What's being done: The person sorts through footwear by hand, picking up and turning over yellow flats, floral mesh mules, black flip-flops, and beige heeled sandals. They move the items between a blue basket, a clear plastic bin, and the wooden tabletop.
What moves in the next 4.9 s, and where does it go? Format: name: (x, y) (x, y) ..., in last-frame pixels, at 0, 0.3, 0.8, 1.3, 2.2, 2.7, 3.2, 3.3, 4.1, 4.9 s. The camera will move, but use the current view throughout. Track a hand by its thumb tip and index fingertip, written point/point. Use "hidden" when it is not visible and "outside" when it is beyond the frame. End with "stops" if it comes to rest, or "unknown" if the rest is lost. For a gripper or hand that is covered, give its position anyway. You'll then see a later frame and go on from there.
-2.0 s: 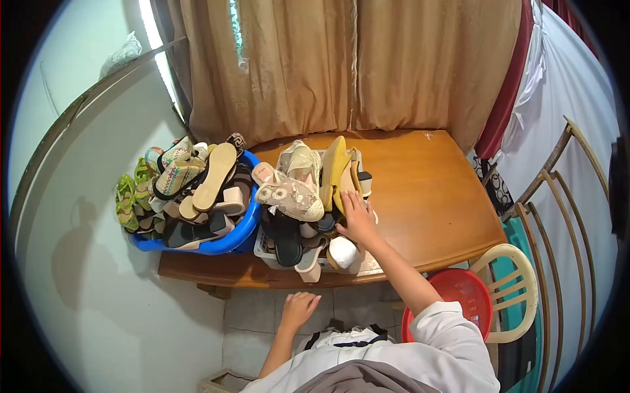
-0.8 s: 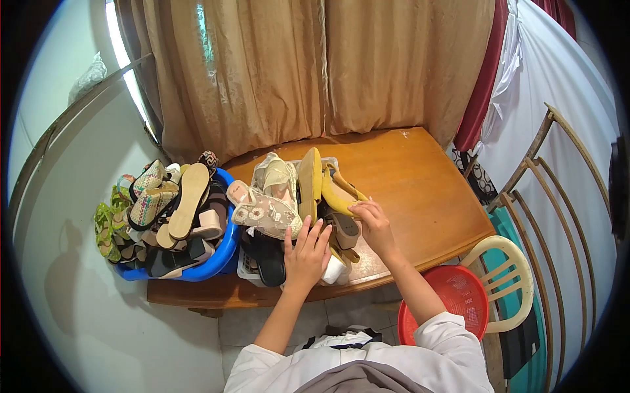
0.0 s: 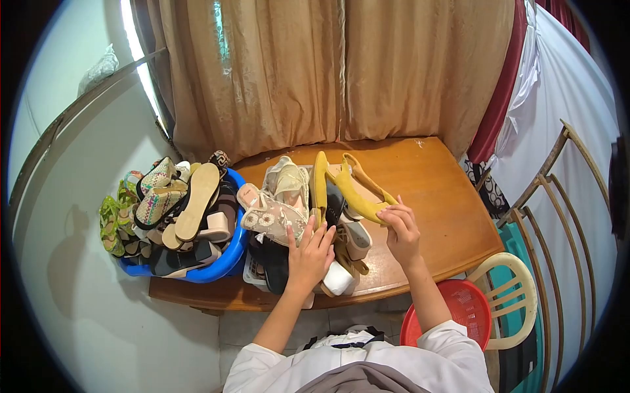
yellow slingback flat: (360, 191) (363, 194) (351, 214) (371, 224) (390, 215) (371, 225) (361, 235) (361, 236) (339, 229) (286, 260)
left hand: (331, 248)/(333, 229) (333, 245)/(332, 232) (337, 256)/(337, 247) (342, 240)/(360, 207) (385, 235)/(371, 223) (358, 236)/(356, 236) (341, 229)/(342, 230) (340, 232)/(341, 233) (323, 229)/(321, 225) (267, 263)/(293, 243)
right hand: (387, 219)/(380, 214) (390, 227)/(384, 225) (389, 244)/(385, 242) (405, 242)/(402, 239) (391, 214)/(396, 200) (379, 218)/(382, 191) (375, 220)/(368, 189) (371, 221)/(365, 192) (358, 234)/(356, 225) (318, 203)/(339, 171)

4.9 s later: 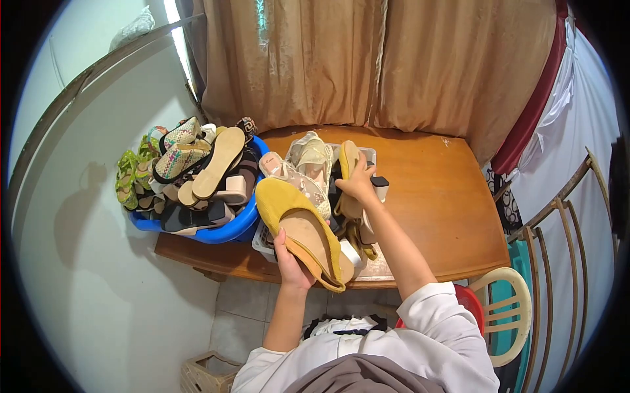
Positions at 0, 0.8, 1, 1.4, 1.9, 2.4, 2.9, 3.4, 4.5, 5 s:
yellow slingback flat: (299, 230) (307, 223) (303, 225) (299, 230) (313, 224) (317, 221) (314, 221) (316, 224) (310, 210) (314, 211)
yellow slingback flat: (348, 178) (439, 213) (445, 221) (436, 230) (447, 231) (424, 240) (420, 239) (431, 228) (397, 236) (396, 240)
left hand: (279, 230)/(308, 214) (309, 237)/(307, 202) (302, 238)/(298, 200) (304, 247)/(297, 205) (315, 239)/(318, 201) (334, 248)/(342, 206) (320, 238)/(344, 206) (316, 239)/(326, 203) (335, 232)/(331, 194) (331, 235)/(335, 196)
right hand: (339, 181)/(364, 153) (445, 208)/(423, 212) (451, 222)/(432, 231) (432, 230)/(416, 238) (449, 224)/(431, 225) (410, 237)/(399, 237) (410, 240)/(383, 232) (438, 236)/(419, 229) (423, 247)/(427, 231) (422, 254)/(424, 244)

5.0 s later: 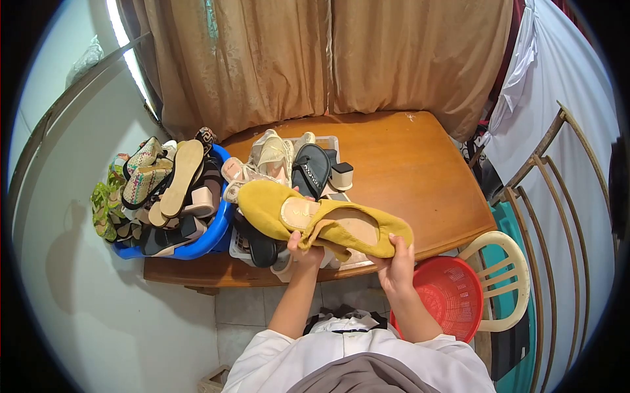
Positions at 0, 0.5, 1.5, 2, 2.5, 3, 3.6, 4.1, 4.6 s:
yellow slingback flat: (274, 210) (294, 205) (298, 198) (284, 192) (284, 191) (307, 192) (318, 192) (331, 194) (335, 194)
yellow slingback flat: (352, 227) (368, 219) (360, 222) (353, 222) (338, 229) (352, 238) (354, 242) (360, 243) (363, 245)
left hand: (293, 231)/(294, 191) (303, 232)/(308, 195) (313, 232)/(299, 201) (304, 223)/(316, 187) (315, 212)/(311, 189) (327, 222)/(329, 205) (335, 225)/(338, 209) (345, 226)/(348, 213) (348, 227)/(348, 211)
right hand: (394, 235)/(395, 223) (413, 223)/(414, 208) (398, 240)/(399, 233) (391, 239)/(395, 229) (376, 241)/(379, 239) (356, 205)/(349, 193) (355, 205)/(351, 188) (356, 191)/(354, 173) (361, 205)/(347, 177)

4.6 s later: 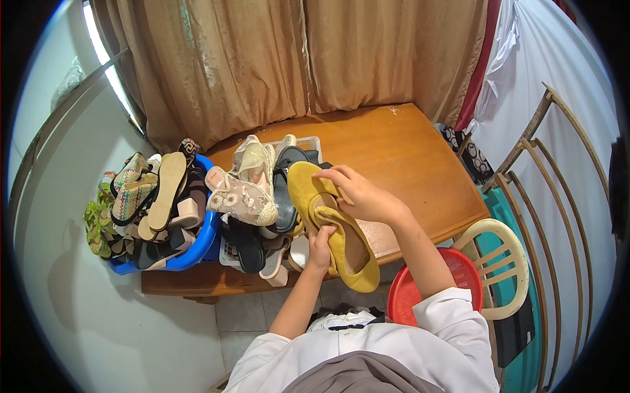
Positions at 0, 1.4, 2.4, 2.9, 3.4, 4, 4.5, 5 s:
yellow slingback flat: (313, 196) (295, 187) (284, 189) (287, 187) (274, 192) (351, 222) (385, 231) (381, 223)
yellow slingback flat: (348, 245) (336, 238) (328, 233) (319, 231) (307, 220) (389, 214) (409, 204) (392, 191)
left hand: (330, 228)/(329, 211) (307, 204)/(292, 193) (277, 228)/(307, 201) (289, 229)/(325, 205) (280, 214)/(304, 189) (337, 229)/(329, 215) (385, 253)/(367, 238) (386, 243)/(371, 231)
right hand: (339, 204)/(322, 177) (325, 213)/(326, 176) (351, 274)/(349, 222) (347, 279)/(348, 220) (377, 243)/(369, 216) (424, 199)/(416, 200) (431, 180)/(421, 182) (386, 215)/(386, 210)

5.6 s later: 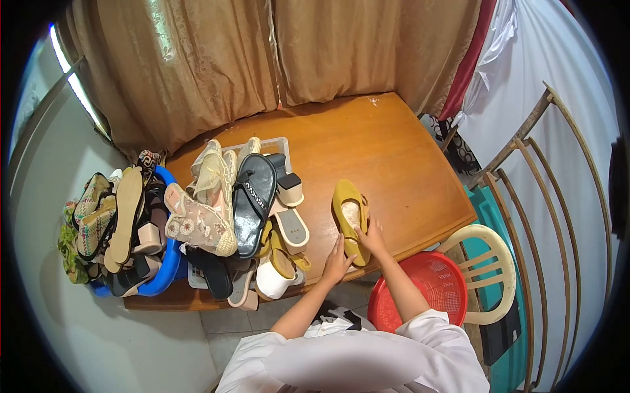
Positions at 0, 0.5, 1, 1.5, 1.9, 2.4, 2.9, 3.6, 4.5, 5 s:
yellow slingback flat: (354, 240) (352, 226) (336, 252) stops
floral mesh mule: (200, 222) (200, 222) (200, 222) (200, 220) (225, 198) (275, 188) (297, 195) (285, 198) (210, 221) (215, 239)
cream mesh mule with gold stripes: (213, 182) (213, 182) (213, 182) (213, 182) (213, 182) (212, 199) (155, 195) (179, 229) (140, 229) (157, 227)
left hand: (355, 255)/(340, 234) (350, 257)/(343, 239) (216, 277)/(222, 263) (181, 224)/(167, 211) (198, 243)/(186, 238) (209, 212)/(195, 205) (148, 208)/(149, 208) (174, 233)/(170, 234) (144, 244)/(136, 242) (161, 243)/(155, 242)
right hand: (357, 228)/(370, 212) (344, 234)/(354, 216) (356, 219)/(354, 208) (286, 232)/(284, 208) (235, 260)/(248, 215) (262, 232)/(276, 208) (285, 235)/(300, 216) (278, 235)/(294, 213) (211, 242)/(217, 224) (205, 258)/(207, 218)

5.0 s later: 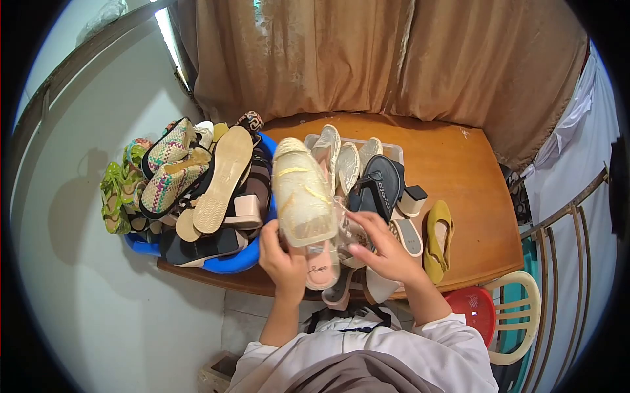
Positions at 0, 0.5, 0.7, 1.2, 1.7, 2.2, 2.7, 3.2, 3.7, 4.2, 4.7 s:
floral mesh mule: (351, 234) (335, 217) (335, 217) (335, 217) (335, 217) (335, 217) (330, 219) (366, 183) (390, 193) stops
cream mesh mule with gold stripes: (306, 209) (452, 183) (463, 184) (467, 185) (468, 189) (460, 186) (450, 187) (453, 187) (458, 191) stops
black flip-flop: (377, 191) (379, 190) (378, 185) (368, 186) (319, 147) (383, 190) (379, 157) stops
black flip-flop: (316, 266) (316, 266) (316, 266) (316, 266) (316, 266) (316, 266) (316, 266) (316, 266) (316, 266) (310, 233) (315, 210)
left hand: (296, 227)/(282, 224) (392, 217)/(384, 191) (399, 218)/(393, 194) (366, 182)/(364, 165) (319, 161)/(315, 137) (386, 170)/(380, 166) (319, 223)/(298, 209) (360, 188)/(355, 181) (346, 199)/(331, 189) (309, 231)/(302, 236) (306, 218)/(301, 216)
right hand: (346, 254)/(355, 211) (452, 206)/(451, 194) (467, 210)/(467, 195) (474, 210)/(472, 194) (477, 210)/(476, 196) (472, 209)/(467, 193) (464, 209)/(459, 195) (465, 209)/(462, 196) (468, 212)/(466, 200) (463, 214)/(461, 200) (465, 216)/(463, 203)

